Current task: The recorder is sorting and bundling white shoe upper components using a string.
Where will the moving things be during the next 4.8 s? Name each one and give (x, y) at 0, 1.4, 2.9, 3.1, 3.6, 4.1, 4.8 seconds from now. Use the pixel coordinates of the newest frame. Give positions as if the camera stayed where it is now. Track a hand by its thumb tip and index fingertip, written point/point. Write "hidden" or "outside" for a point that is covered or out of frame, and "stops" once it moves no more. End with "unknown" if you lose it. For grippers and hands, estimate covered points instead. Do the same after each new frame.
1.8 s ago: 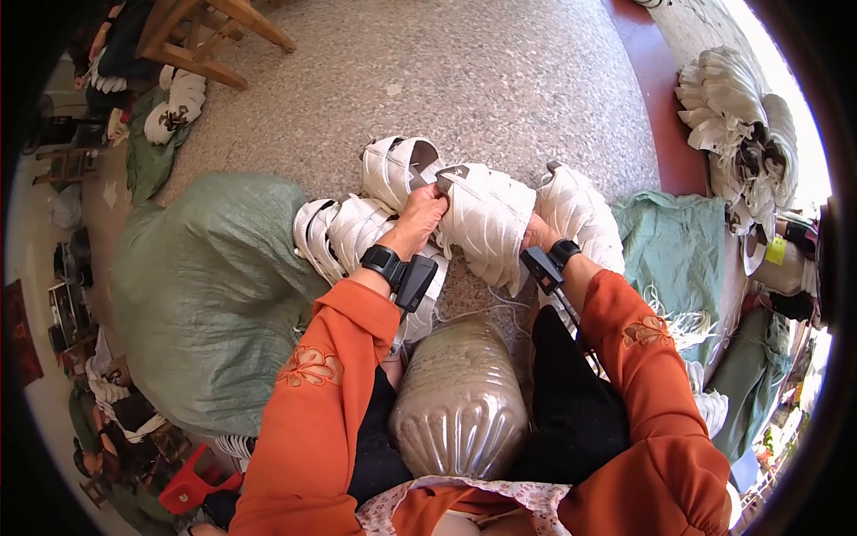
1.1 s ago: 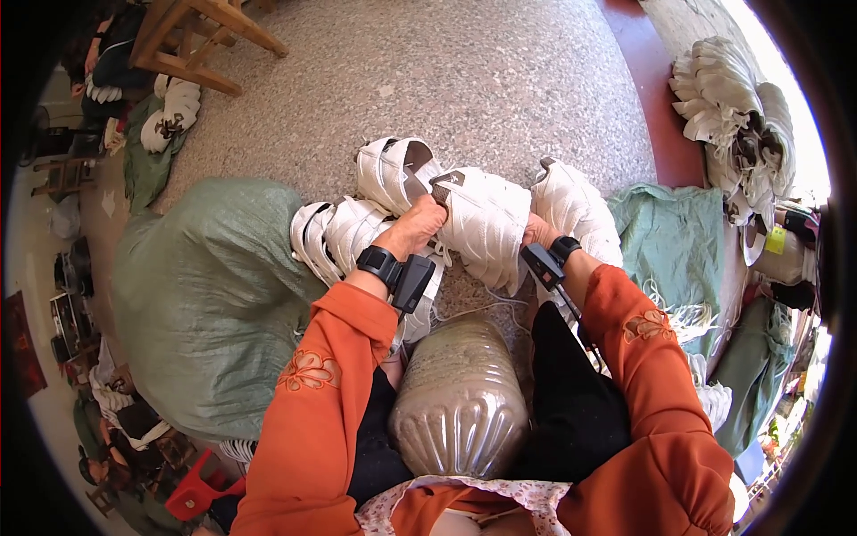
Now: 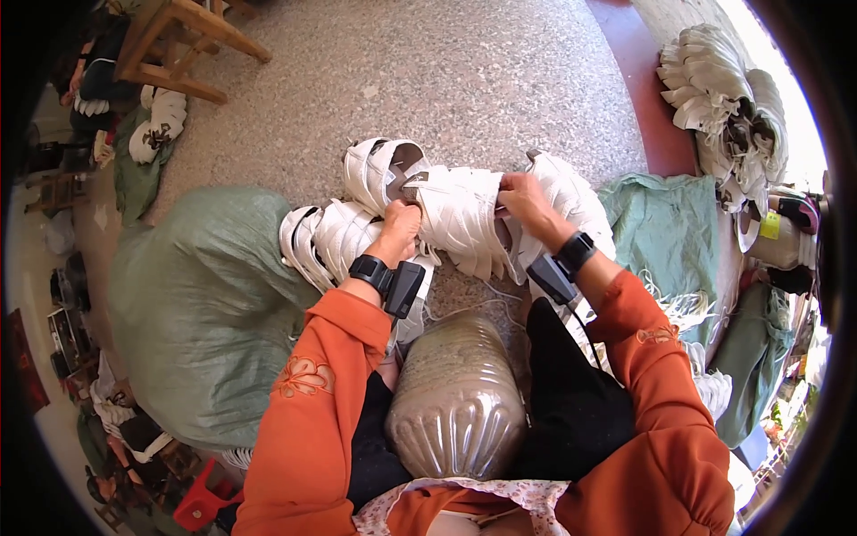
stack of white shoe uppers: (463, 217) (506, 238) (489, 194) stops
stack of white shoe uppers: (335, 244) (335, 244) (342, 240) (341, 236) (333, 232) (340, 228) (348, 233)
small stack of white shoe uppers: (382, 170) (382, 170) (410, 175) (419, 185) (433, 229) (421, 243) (422, 242)
white string: (501, 291) (501, 291) (501, 291) (501, 291) hidden hidden (451, 232)
left hand: (431, 204)/(434, 199) (460, 183)/(461, 177) (383, 261)/(384, 229) (366, 236)/(363, 205) (361, 218)/(354, 190) (386, 245)/(367, 201) (455, 243)/(419, 197)
right hand: (496, 187)/(489, 185) (462, 217)/(445, 149) (403, 181)/(414, 176) (423, 182)/(424, 175) (464, 217)/(457, 211) (414, 257)/(427, 252) (455, 244)/(458, 238)

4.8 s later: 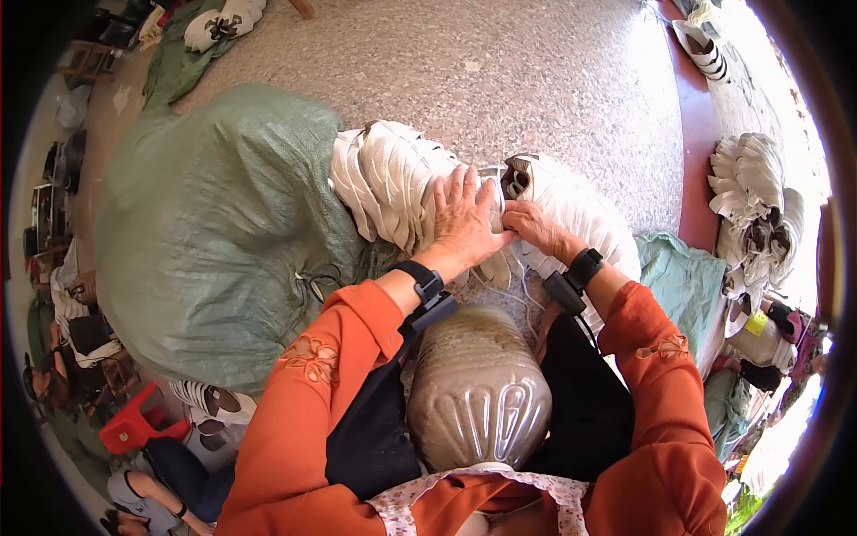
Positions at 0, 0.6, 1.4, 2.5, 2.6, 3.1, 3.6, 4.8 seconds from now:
stack of white shoe uppers: (402, 188) (408, 198) (413, 218) (435, 241) (434, 241) (441, 256) (447, 245) (452, 247)
small stack of white shoe uppers: (479, 221) (469, 254) hidden hidden hidden hidden hidden hidden
small stack of white shoe uppers: hidden (346, 171) (357, 150) (368, 165) (365, 164) (462, 148) (466, 159) (481, 167)
white string: (509, 221) (535, 141) (521, 144) (491, 139) (488, 138) (486, 164) (528, 111) (508, 125)
left hand: (511, 233)/(492, 178) (443, 240)/(464, 210) (386, 146)/(350, 128) (359, 183)/(330, 155) (356, 185)/(330, 155) (429, 156)/(439, 130) (418, 184)/(432, 144) (487, 219)/(479, 200)
right hand: (507, 234)/(511, 229) (541, 144)/(524, 149) (513, 146)/(505, 154) (479, 153)/(478, 164) (478, 155)/(478, 165) (469, 174)/(466, 180) (510, 120)/(503, 125) (499, 141)/(499, 145)

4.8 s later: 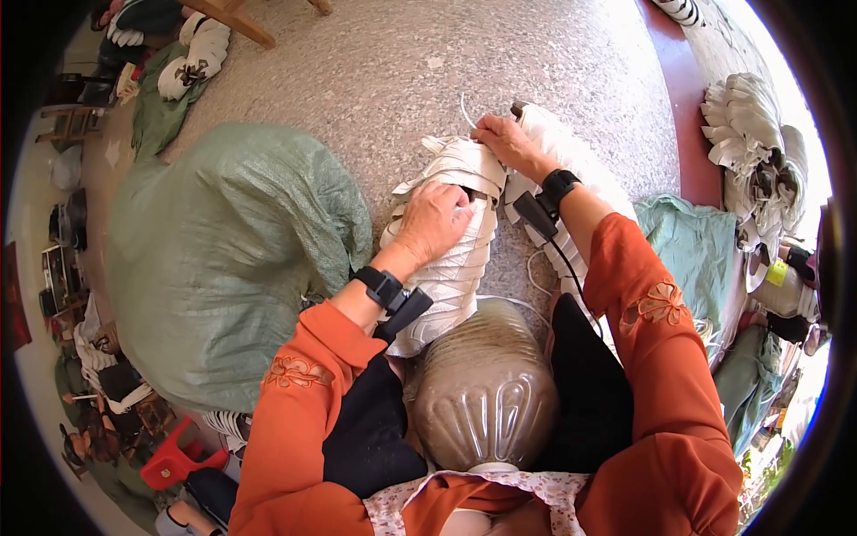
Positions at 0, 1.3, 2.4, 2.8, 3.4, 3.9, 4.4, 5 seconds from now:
stack of white shoe uppers: (445, 248) (443, 235) (445, 237) (442, 239) (440, 236) (443, 237) (429, 238) (439, 236)
small stack of white shoe uppers: (458, 163) (441, 173) (443, 175) (435, 175) (429, 168) (428, 166) (416, 160) (432, 151)
white string: (467, 118) (460, 142) (456, 139) (441, 139) (438, 136) (453, 140) (465, 144) (435, 169)
left hand: (471, 215)/(461, 197) (464, 193)/(460, 165) (460, 194)/(455, 175) (451, 189)/(446, 171) (446, 184)/(441, 165) (444, 182)/(439, 164) (417, 186)/(416, 181) (440, 174)/(442, 180)
right hand: (474, 133)/(475, 137) (475, 152)/(472, 151) (478, 154)/(471, 159) (457, 149)/(454, 151) (448, 139)/(456, 153) (431, 133)/(446, 149) (484, 135)/(480, 127) (459, 130)/(456, 111)

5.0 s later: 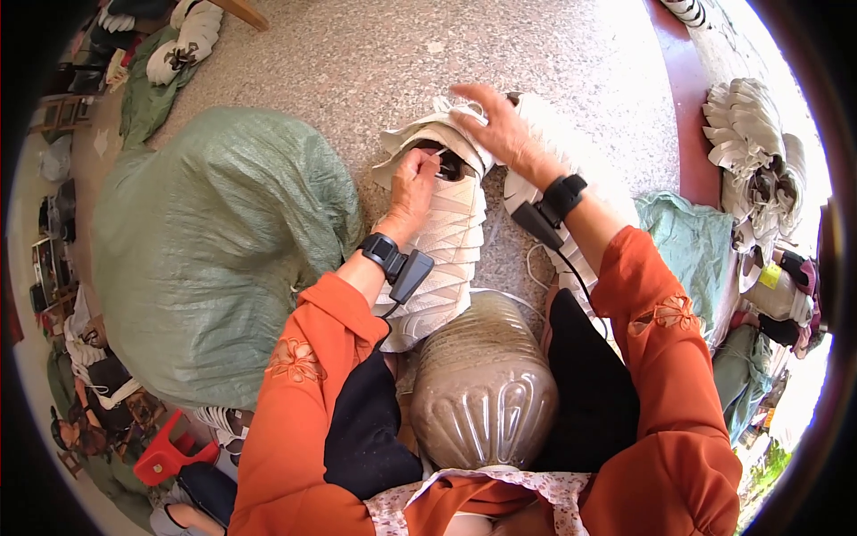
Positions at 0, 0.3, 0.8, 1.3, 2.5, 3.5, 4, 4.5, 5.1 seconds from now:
stack of white shoe uppers: (439, 225) (439, 227) (422, 235) (427, 224) (433, 218) (423, 210) stops
white string: (437, 155) (441, 156) (371, 171) (426, 137) (451, 138) (442, 147) (425, 126) (433, 162) (446, 222)
left hand: (442, 161)/(444, 167) (431, 161)/(436, 167) (330, 182)/(333, 201) (434, 273)/(432, 261) (441, 237)/(450, 226) (431, 231)/(434, 206) (417, 219)/(419, 199) (432, 224)/(430, 209) (433, 276)/(430, 271)
right hand: (464, 116)/(462, 96) (464, 149)/(441, 127) (445, 173)/(417, 152) (465, 136)/(463, 136) (478, 151)/(474, 151) (460, 174)/(445, 175) (450, 142)/(435, 138) (447, 236)/(408, 202) (448, 190)/(420, 168)

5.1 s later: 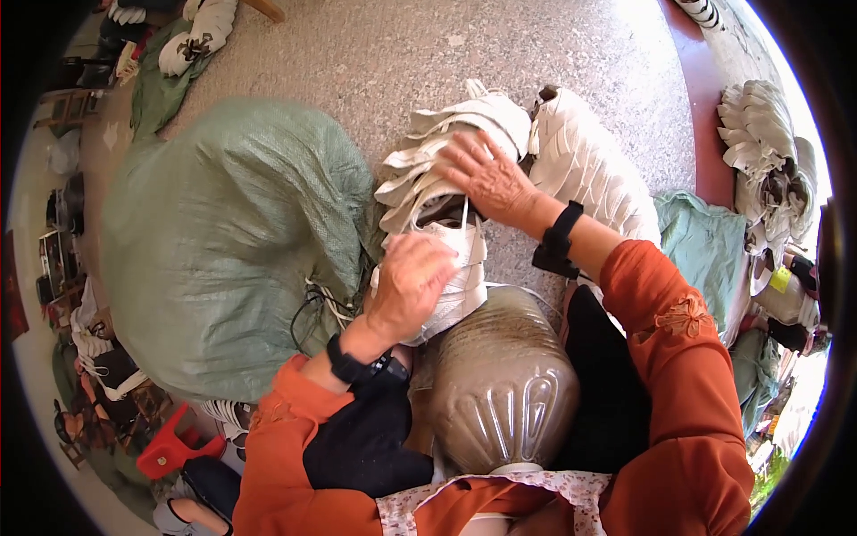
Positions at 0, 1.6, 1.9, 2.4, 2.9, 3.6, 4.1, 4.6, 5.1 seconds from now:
white string: (465, 214) (426, 183) (429, 187) (431, 183) (413, 194) (445, 202) (446, 204) (447, 208) (423, 186)
left hand: (451, 270)/(448, 265) (364, 272)/(367, 262) (364, 299)/(361, 288) (400, 268)/(405, 251) (406, 239)/(423, 229) (406, 258)/(422, 250) (397, 258)/(411, 248) (413, 232)/(425, 223) (411, 234)/(419, 224)
right hand: (464, 185)/(436, 161) (463, 203)/(461, 203) (458, 195)/(458, 203) (454, 195)/(454, 207) (437, 212)/(434, 224) (457, 226)/(450, 227) (456, 225)/(446, 222) (456, 235)/(443, 233) (442, 203)/(431, 203)

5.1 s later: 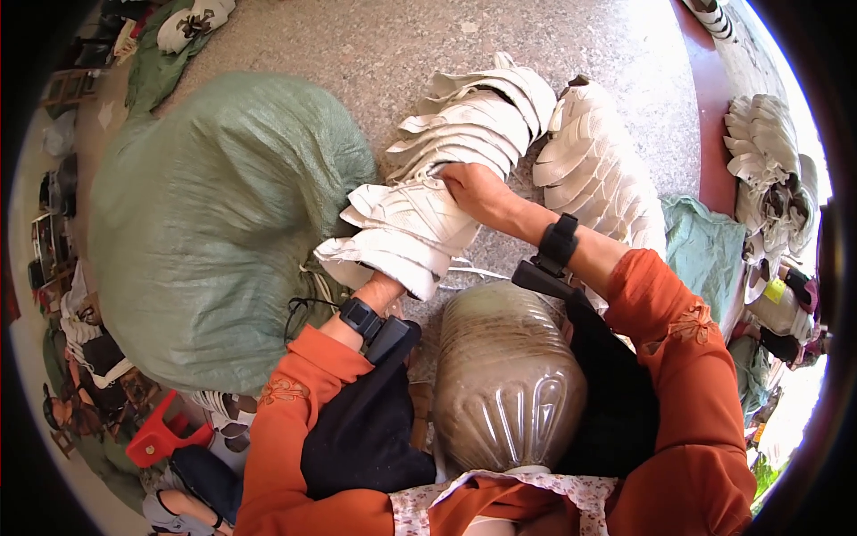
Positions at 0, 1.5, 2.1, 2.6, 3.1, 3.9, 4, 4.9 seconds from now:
stack of white shoe uppers: (597, 172) (597, 172) (597, 172) (598, 183) (603, 188) (557, 108) (551, 107) (578, 106)
stack of white shoe uppers: (428, 181) (469, 138) (487, 145) (487, 145) (487, 145) (479, 133) (474, 134) (485, 131)
white string: (431, 174) (458, 267) (457, 260) (447, 243) (437, 241) (417, 227) (417, 230) (510, 247)
left hand: (415, 224)/(424, 214) (445, 324)/(439, 328) (446, 306)/(432, 302) (440, 278)/(425, 283) (427, 258)/(411, 274) (377, 226)/(363, 258) (385, 228)/(369, 260) (560, 339)/(544, 325)
right hand: (451, 193)/(438, 192) (471, 192)/(439, 156) (635, 301)/(632, 289) (621, 256)/(617, 268) (635, 279)/(621, 283) (589, 137)/(580, 152) (580, 132)/(575, 153) (591, 210)/(577, 208)

